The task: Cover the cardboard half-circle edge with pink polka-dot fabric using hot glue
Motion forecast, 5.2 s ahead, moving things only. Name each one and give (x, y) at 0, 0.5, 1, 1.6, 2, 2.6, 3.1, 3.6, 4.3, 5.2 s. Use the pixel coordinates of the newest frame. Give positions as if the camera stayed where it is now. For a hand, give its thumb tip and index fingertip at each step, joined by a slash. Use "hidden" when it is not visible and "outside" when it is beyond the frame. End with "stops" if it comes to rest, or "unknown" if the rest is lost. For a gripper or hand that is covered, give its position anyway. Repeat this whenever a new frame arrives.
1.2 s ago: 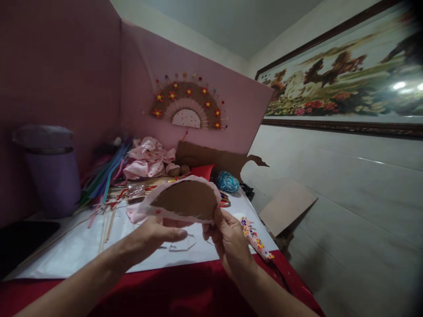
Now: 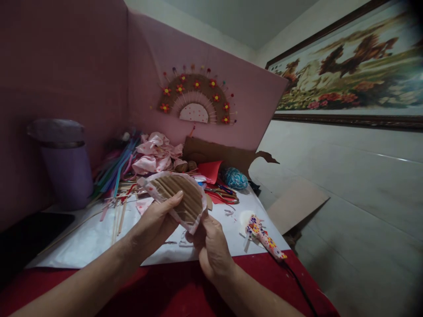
left hand: (185, 193)/(191, 185) (185, 194)/(188, 187) (183, 196)/(188, 186) (182, 196)/(185, 189) (180, 195)/(184, 187) (187, 195)/(191, 189) (192, 199)/(191, 185) (193, 201)/(191, 190) (188, 196)/(192, 189) (185, 195)/(192, 190)
right hand: (200, 207)/(195, 220) (205, 208)/(197, 233) (201, 209)/(193, 231) (195, 211)/(191, 227) (203, 206)/(194, 229) (205, 199)/(200, 216) (206, 205)/(205, 213) (207, 206)/(206, 217) stops

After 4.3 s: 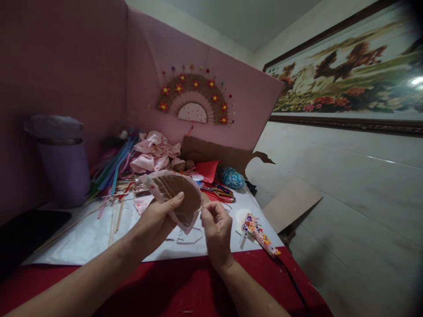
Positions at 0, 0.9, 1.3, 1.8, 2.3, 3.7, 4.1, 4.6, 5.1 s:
cardboard half-circle with pink polka-dot fabric: (177, 196) (177, 196) (177, 196) (178, 197) (180, 197) (188, 218) (189, 217) stops
left hand: (187, 194)/(190, 187) (183, 193)/(190, 188) (189, 195)/(189, 184) (184, 195)/(191, 190) (186, 196)/(192, 190) (199, 220)/(204, 213) (197, 213)/(202, 206) stops
right hand: (204, 207)/(203, 216) (205, 206)/(202, 214) (200, 208)/(200, 218) (201, 210)/(204, 220) (211, 202)/(205, 216) (206, 201)/(201, 203) (218, 190)/(213, 192) (259, 240)/(260, 229) (258, 232)/(257, 225)

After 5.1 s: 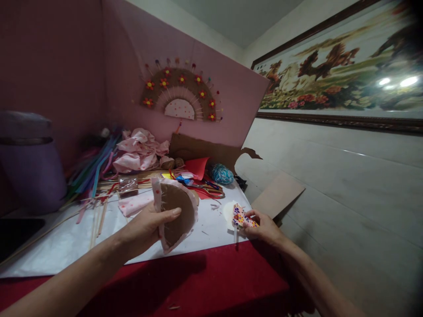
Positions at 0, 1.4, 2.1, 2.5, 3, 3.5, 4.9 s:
cardboard half-circle with pink polka-dot fabric: (176, 213) (216, 211) (200, 197) (180, 210) stops
floral-patterned hot glue gun: (243, 220) (246, 216) (296, 200) (230, 232) (219, 231) (219, 234) (219, 236)
left hand: (183, 211)/(187, 204) (222, 207)/(221, 203) (208, 196)/(210, 190) (183, 201)/(192, 199) stops
right hand: (245, 226)/(244, 219) (249, 224)/(246, 215) (288, 201)/(280, 203) (223, 245)/(236, 262) (208, 241)/(209, 251) (208, 244)/(198, 240) (208, 245)/(200, 249)

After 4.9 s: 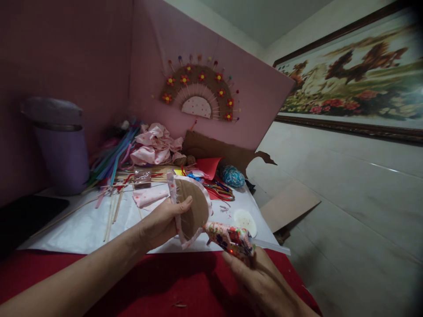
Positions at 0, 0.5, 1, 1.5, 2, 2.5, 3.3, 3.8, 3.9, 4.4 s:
cardboard half-circle with pink polka-dot fabric: (191, 208) (191, 208) (191, 210) (193, 213) (193, 213) (192, 213) (195, 220) stops
floral-patterned hot glue gun: (233, 240) (233, 241) (239, 233) (238, 233) (238, 232) (236, 234) (238, 224) (242, 217) (242, 217) (239, 223)
left hand: (195, 199)/(203, 199) (195, 200)/(204, 200) (197, 201)/(204, 200) (199, 204)/(205, 202) (198, 204)/(206, 204) (197, 204)/(206, 204) (202, 211)/(211, 208) stops
right hand: (222, 247)/(212, 250) (220, 248)/(213, 255) (229, 240)/(224, 248) (226, 240)/(230, 253) (226, 240)/(224, 247) (225, 240)/(220, 246) (227, 232)/(238, 253) (230, 228)/(243, 252) (231, 230)/(245, 254) (228, 232)/(240, 246)

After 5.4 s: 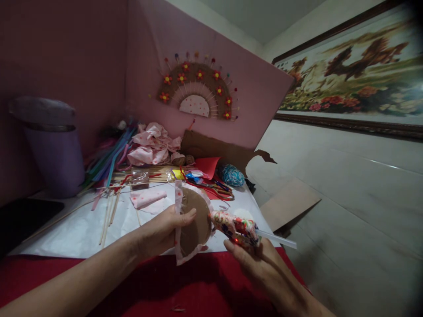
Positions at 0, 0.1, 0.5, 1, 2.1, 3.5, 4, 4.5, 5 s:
floral-patterned hot glue gun: (237, 229) (236, 233) (237, 236) (236, 238) (242, 231) (237, 220) (233, 218) (237, 222) (241, 221)
left hand: (199, 213)/(208, 209) (198, 212)/(207, 209) (198, 210)/(205, 208) (198, 209)/(204, 207) (198, 210)/(205, 208) (203, 223)/(211, 226) (203, 225)/(212, 226) (202, 222)/(211, 224) (201, 218)/(212, 217)
right hand: (224, 240)/(228, 251) (224, 244)/(222, 250) (225, 245)/(220, 249) (224, 249)/(217, 250) (228, 239)/(232, 250) (221, 228)/(224, 237) (219, 226)/(224, 239) (222, 228)/(227, 242) (225, 229)/(233, 245)

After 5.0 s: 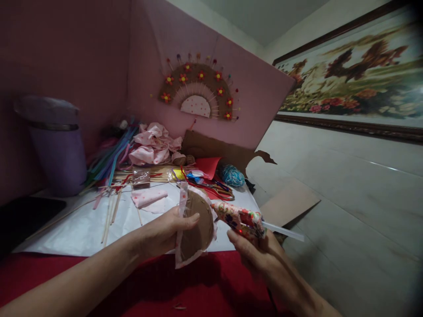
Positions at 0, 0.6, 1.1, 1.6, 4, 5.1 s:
cardboard half-circle with pink polka-dot fabric: (195, 225) (194, 223) (189, 216) (186, 202) (183, 199) (183, 203)
floral-patterned hot glue gun: (242, 221) (240, 215) (255, 227) hidden (256, 233) (256, 233)
left hand: (202, 218)/(213, 217) (200, 213)/(211, 214) (193, 206)/(202, 206) (187, 192)/(199, 192) (184, 190)/(193, 188) (186, 192)/(197, 191)
right hand: (226, 229)/(234, 245) (227, 222)/(242, 252) (261, 229)/(254, 227) (238, 207)/(231, 219) (197, 190)/(187, 208) (201, 199)/(192, 217)

